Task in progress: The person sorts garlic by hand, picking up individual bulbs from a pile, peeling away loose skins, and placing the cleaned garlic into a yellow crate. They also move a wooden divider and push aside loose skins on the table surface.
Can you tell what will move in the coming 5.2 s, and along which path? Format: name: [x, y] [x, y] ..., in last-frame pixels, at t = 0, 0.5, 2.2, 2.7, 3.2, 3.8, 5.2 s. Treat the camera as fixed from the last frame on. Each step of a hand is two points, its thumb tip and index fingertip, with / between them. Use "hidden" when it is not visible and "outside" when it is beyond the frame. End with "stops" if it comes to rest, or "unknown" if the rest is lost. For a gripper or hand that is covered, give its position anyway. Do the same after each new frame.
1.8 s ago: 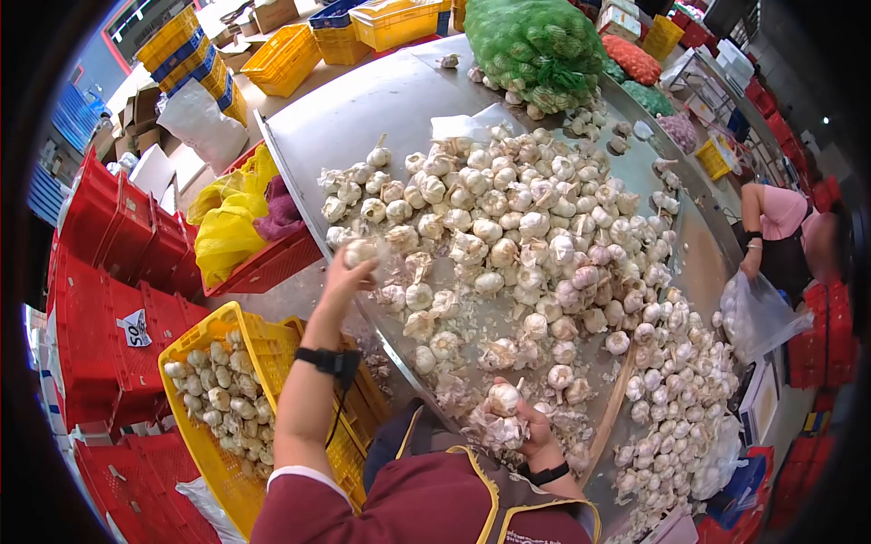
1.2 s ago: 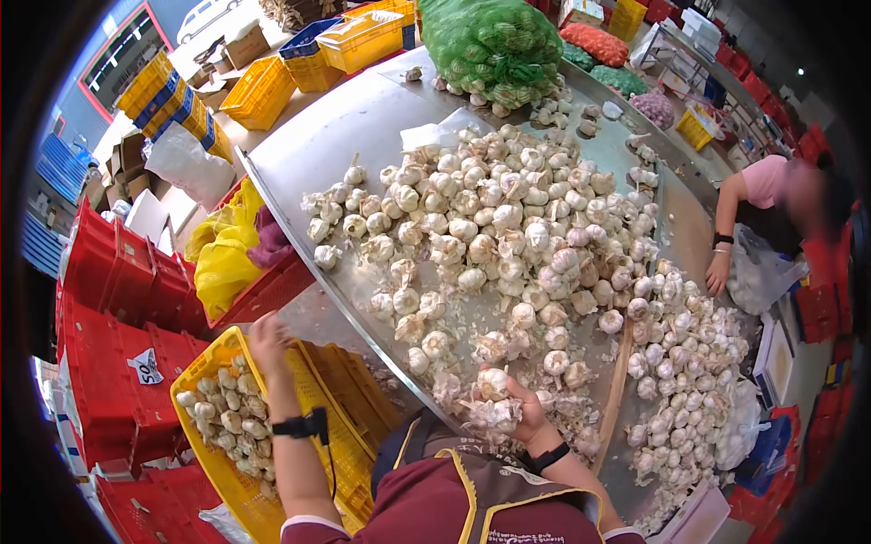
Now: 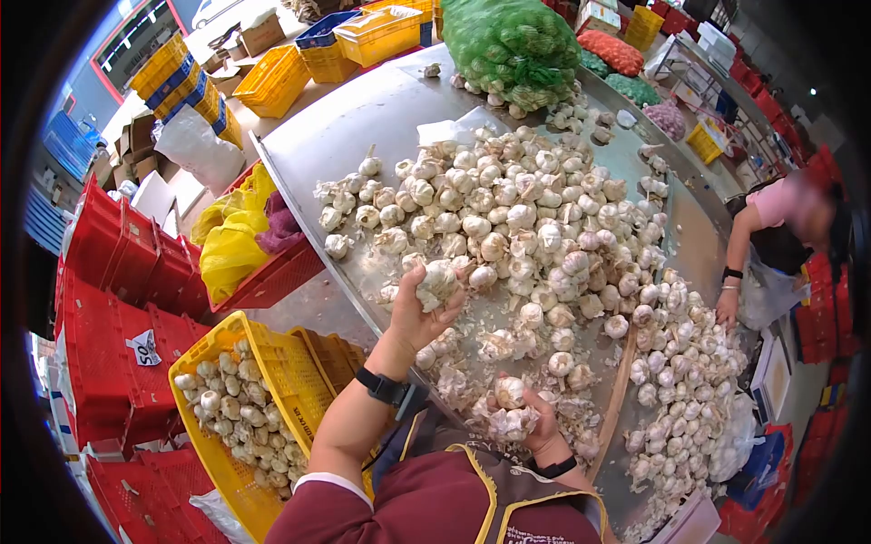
white garlic bulb: [437, 282] [479, 339] hidden hidden hidden hidden hidden
left hand: [419, 266]/[459, 274] [472, 338]/[494, 332] unknown

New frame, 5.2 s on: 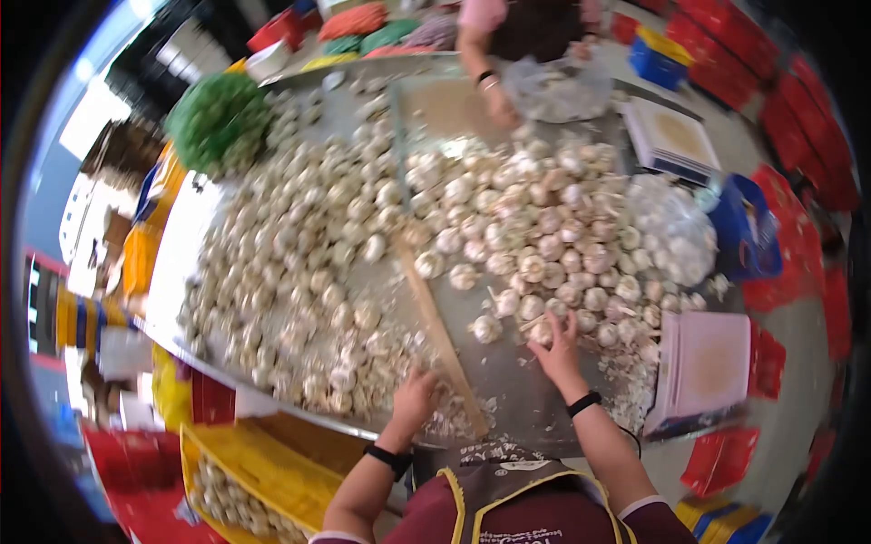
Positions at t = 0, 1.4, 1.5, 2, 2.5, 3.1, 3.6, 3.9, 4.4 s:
white garlic bulb: hidden [367, 314] [367, 314] [367, 314] [367, 314] [206, 427] hidden hidden hidden
white garlic bulb: hidden [349, 356] [349, 356] [347, 352] [308, 377] [318, 386] [337, 397] [387, 397] [373, 423]
white garlic bulb: hidden hidden hidden hidden hidden hidden [287, 391] [305, 389] [300, 389]
left hand: [438, 393]/[436, 377] [406, 410]/[398, 401] [396, 406]/[390, 396] [354, 357]/[341, 347] [295, 361]/[321, 373] [315, 375]/[326, 375] [328, 401]/[331, 383] [344, 388]/[338, 363] [289, 367]/[317, 372]
right hand: [532, 345]/[550, 311] [543, 246]/[556, 239] [550, 262]/[562, 252] [457, 353]/[456, 344] [357, 325]/[357, 293] [219, 434]/[201, 400] [352, 377]/[345, 387] [380, 380]/[376, 384] [361, 395]/[352, 406]

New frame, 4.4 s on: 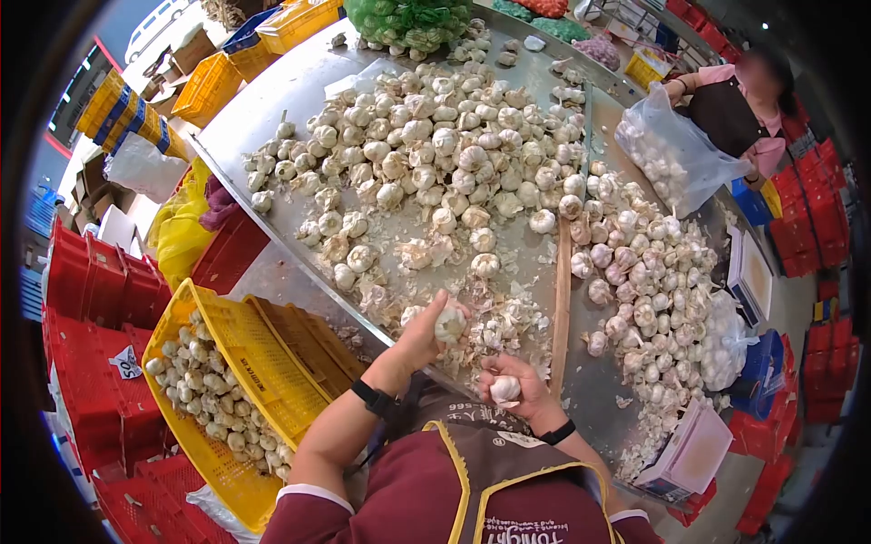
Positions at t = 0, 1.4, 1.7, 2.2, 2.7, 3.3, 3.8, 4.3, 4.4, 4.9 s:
white garlic bulb: [505, 390] [493, 385] [498, 380] [481, 370] [658, 296] hidden hidden hidden hidden hidden
white garlic bulb: hidden hidden [411, 288] [437, 313] [652, 270] hidden hidden hidden hidden hidden
white garlic bulb: hidden hidden hidden hidden hidden [475, 335] [505, 358] [520, 342] [517, 338] [492, 348]
left hand: [445, 295]/[471, 315] [436, 320]/[413, 307] [415, 303]/[415, 283] [446, 325]/[448, 299] [446, 355]/[438, 334] [472, 348]/[482, 322] [480, 180]/[480, 156] [496, 162]/[491, 138] [493, 176]/[489, 156] [466, 265]/[462, 241]
right hand: [503, 358]/[486, 364] [490, 354]/[472, 358] [497, 350]/[481, 353] [481, 329]/[455, 340] [672, 298]/[647, 270] [497, 320]/[469, 323] [503, 338]/[489, 332] [523, 325]/[509, 319] [521, 321]/[505, 316] [494, 334]/[480, 322]

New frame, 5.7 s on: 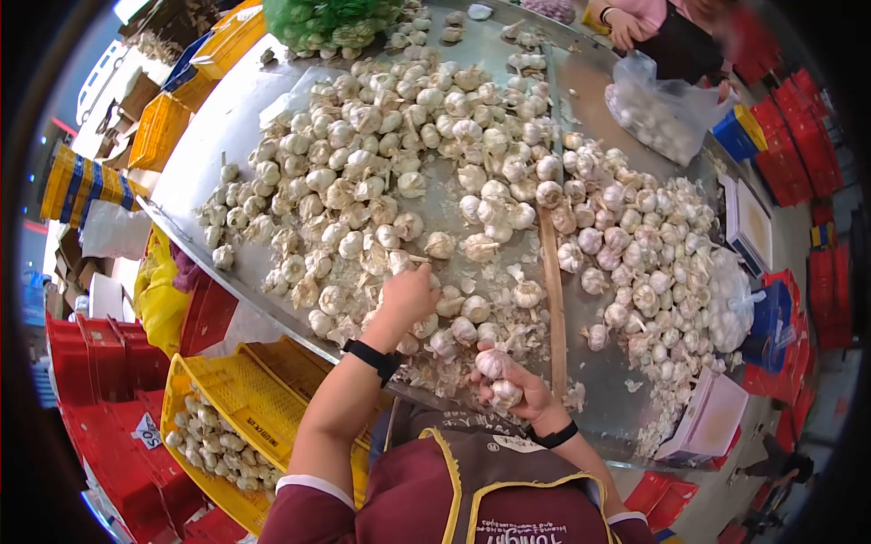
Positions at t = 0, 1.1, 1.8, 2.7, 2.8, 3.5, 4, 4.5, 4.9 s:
white garlic bulb: [505, 393] [537, 378] hidden hidden hidden hidden hidden hidden hidden
white garlic bulb: [491, 363] [542, 346] hidden hidden hidden hidden hidden hidden hidden
white garlic bulb: hidden [427, 331] [431, 321] [616, 316] [668, 287] hidden hidden hidden hidden
white garlic bulb: hidden hidden hidden [441, 349] [447, 351] [420, 367] [427, 367] [657, 276] hidden
white garlic bulb: hidden [461, 335] [461, 335] [461, 335] [461, 335] [442, 331] [471, 349] hidden hidden
left hand: [437, 293]/[425, 270] [435, 350]/[423, 331] [428, 342]/[431, 312] [453, 361]/[440, 338] [453, 366]/[441, 342] [416, 378]/[428, 345] [451, 365]/[439, 348] [408, 310]/[392, 294] [406, 297]/[391, 285]
right hand: [506, 361]/[480, 350] [572, 332]/[528, 341] [543, 338]/[515, 331] [636, 310]/[607, 292] [682, 304]/[657, 275] [451, 342]/[436, 316] [491, 328]/[455, 346] [669, 287]/[632, 260] [508, 328]/[505, 318]

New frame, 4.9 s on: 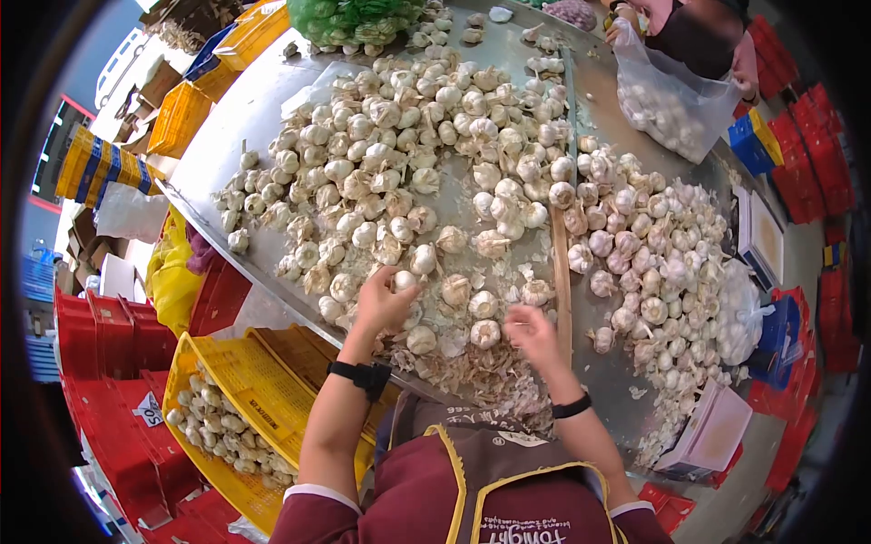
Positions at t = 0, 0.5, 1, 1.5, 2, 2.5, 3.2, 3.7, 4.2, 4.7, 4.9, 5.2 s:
white garlic bulb: [404, 282] [394, 302] [416, 312] [300, 336] [212, 351] hidden hidden hidden hidden hidden hidden hidden
white garlic bulb: [485, 333] [484, 332] [502, 325] hidden hidden hidden hidden hidden hidden hidden hidden hidden
white garlic bulb: [483, 305] [483, 305] [483, 305] [483, 305] [483, 305] [492, 317] [476, 357] [531, 359] hidden hidden hidden hidden
white garlic bulb: [423, 258] [423, 258] [423, 258] [423, 258] [423, 258] [423, 258] [416, 290] [528, 324] hidden hidden hidden hidden
white garlic bulb: [456, 290] [456, 290] [456, 290] [456, 290] [456, 290] [456, 290] [456, 290] [452, 292] [467, 302] [507, 363] [499, 374] [492, 377]
white garlic bulb: hidden hidden hidden hidden hidden hidden hidden hidden hidden [401, 308] [413, 305] [413, 328]
left hand: [415, 288]/[402, 276] [382, 282]/[403, 281] [401, 291]/[420, 294] [522, 352]/[533, 311] [231, 350]/[213, 338] [406, 287]/[391, 266] [413, 275]/[421, 272] [462, 311]/[447, 282] [470, 314]/[477, 297] [402, 325]/[394, 295] [412, 324]/[415, 296] [403, 320]/[425, 303]
right hand: [514, 324]/[512, 314] [486, 335]/[477, 320] [517, 320]/[498, 308] [526, 323]/[507, 317] [491, 312]/[496, 288] [488, 315]/[487, 304] [470, 334]/[455, 327] [556, 323]/[522, 318] [576, 319]/[549, 309] [507, 329]/[500, 348] [498, 345]/[492, 358] [486, 353]/[477, 360]

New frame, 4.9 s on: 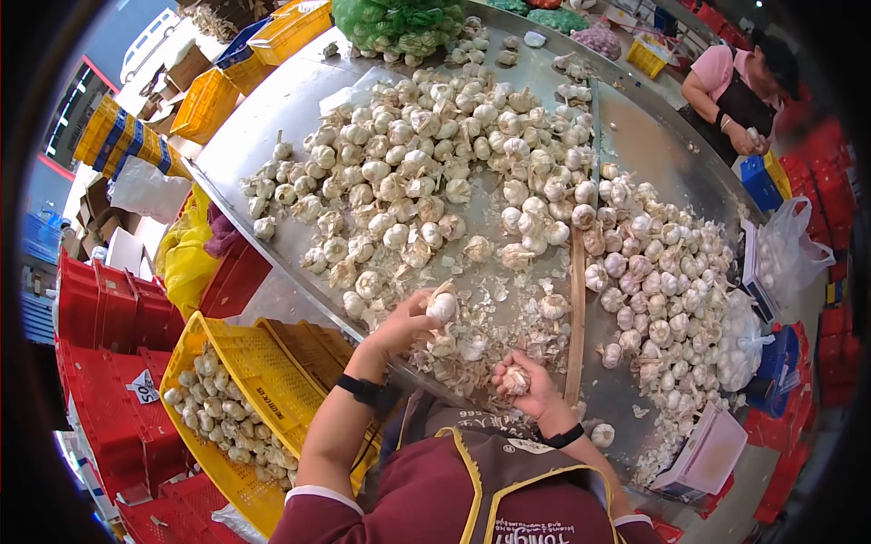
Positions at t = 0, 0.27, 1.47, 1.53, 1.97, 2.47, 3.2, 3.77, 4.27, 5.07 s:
white garlic bulb: [514, 381] [508, 382] [513, 382] [513, 383] [520, 388] [501, 390] [545, 381] hidden hidden hidden
white garlic bulb: [441, 306] [445, 325] hidden hidden hidden hidden hidden hidden hidden hidden
white garlic bulb: hidden hidden [489, 353] [491, 357] [496, 370] [469, 384] [537, 354] hidden hidden hidden
white garlic bulb: hidden hidden [441, 341] [441, 341] [441, 341] [441, 341] [441, 341] [467, 350] [520, 372] [497, 389]
left hand: [440, 323]/[443, 298] [437, 315]/[458, 302] [495, 378]/[498, 333] [495, 380]/[499, 334] [497, 390]/[513, 348] [473, 402]/[488, 364] [460, 378]/[451, 345] [472, 367]/[471, 342] [379, 286]/[372, 277] [273, 381]/[262, 368]
right hand: [518, 351]/[511, 363] [507, 357]/[498, 363] [507, 360]/[499, 328] [506, 358]/[498, 328] [511, 367]/[495, 342] [486, 375]/[467, 358] [563, 348]/[531, 345] [558, 342]/[536, 340] [523, 355]/[513, 354] [494, 375]/[482, 379]

